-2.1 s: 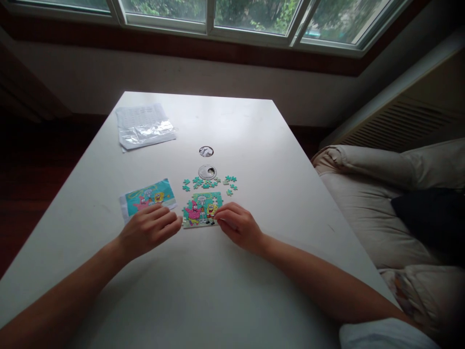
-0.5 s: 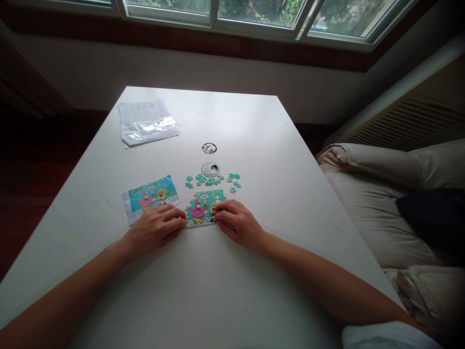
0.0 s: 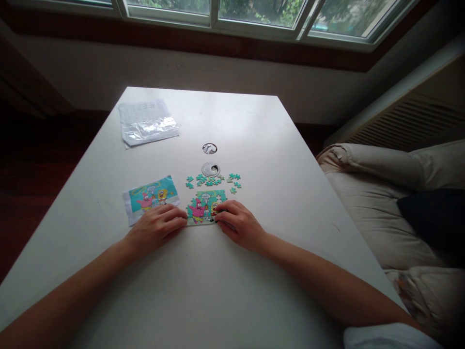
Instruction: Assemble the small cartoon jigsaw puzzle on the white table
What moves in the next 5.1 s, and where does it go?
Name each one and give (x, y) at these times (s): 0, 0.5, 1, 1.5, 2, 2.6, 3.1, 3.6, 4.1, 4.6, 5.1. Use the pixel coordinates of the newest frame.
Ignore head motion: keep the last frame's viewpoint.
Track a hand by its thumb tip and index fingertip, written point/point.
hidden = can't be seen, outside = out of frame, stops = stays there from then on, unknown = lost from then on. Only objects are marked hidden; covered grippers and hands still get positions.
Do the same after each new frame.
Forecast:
partly assembled cartoon jigsaw puzzle: (206, 208) (206, 208) (206, 208) (206, 208) (206, 208) (208, 207) (209, 205) (210, 205) (209, 206) (199, 208) (196, 206)
left hand: (182, 227)/(185, 227) (180, 226)/(185, 225) (177, 231)/(183, 229) (179, 232)/(185, 229) (182, 236)/(186, 231) (191, 239)/(193, 231) (192, 242)/(195, 231) (190, 242)/(194, 232) (189, 240)/(192, 233) (189, 240)/(195, 229) (189, 236)/(196, 225)
right hand: (220, 223)/(215, 223) (220, 223)/(215, 223) (221, 223)/(215, 223) (220, 224)/(216, 224) (220, 224)/(215, 224) (233, 202)/(229, 203) (236, 198)/(232, 191) (237, 197)/(234, 193) (241, 191)/(235, 189) (228, 181)/(226, 180) (232, 185)/(222, 184)

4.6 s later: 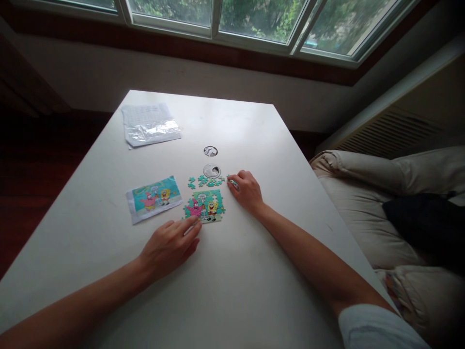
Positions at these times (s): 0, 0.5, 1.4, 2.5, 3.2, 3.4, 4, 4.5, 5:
pale green and beige puzzle piece: hidden hidden (227, 194) (219, 196) (215, 206) (214, 207) (217, 211) stops
right hand: (230, 182)/(228, 181) (234, 186)/(224, 185) (230, 195)/(229, 194) (221, 203)/(219, 197) (215, 211)/(212, 207) (217, 213)/(211, 209) (222, 211)/(215, 212) (221, 215)/(216, 213) (221, 216)/(216, 218)

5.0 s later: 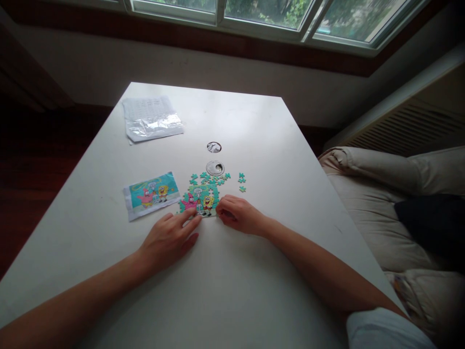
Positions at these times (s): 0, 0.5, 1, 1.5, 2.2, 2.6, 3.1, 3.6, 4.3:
pale green and beige puzzle piece: (218, 211) (234, 188) hidden hidden (237, 188) stops
turquoise puzzle piece: (227, 175) (227, 175) (225, 176) (226, 175) (219, 210) stops
right hand: (224, 215)/(218, 218) (233, 189)/(229, 190) (225, 178)/(223, 174) (223, 178)/(223, 176) (224, 212)/(219, 214) (224, 211)/(220, 213) (225, 218)/(223, 214) (226, 215)/(222, 215) (223, 215)/(225, 217)

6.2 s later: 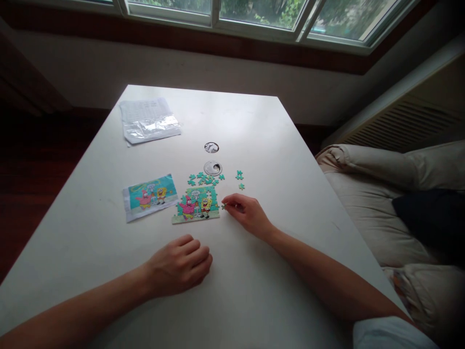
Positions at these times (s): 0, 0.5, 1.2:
pale green and beige puzzle piece: (223, 206) (220, 213) (219, 215)
left hand: (206, 266)/(210, 261) (203, 249)/(212, 234) (202, 248)/(212, 230)
right hand: (227, 207)/(223, 206) (223, 212)/(223, 212) (223, 214)/(222, 216)

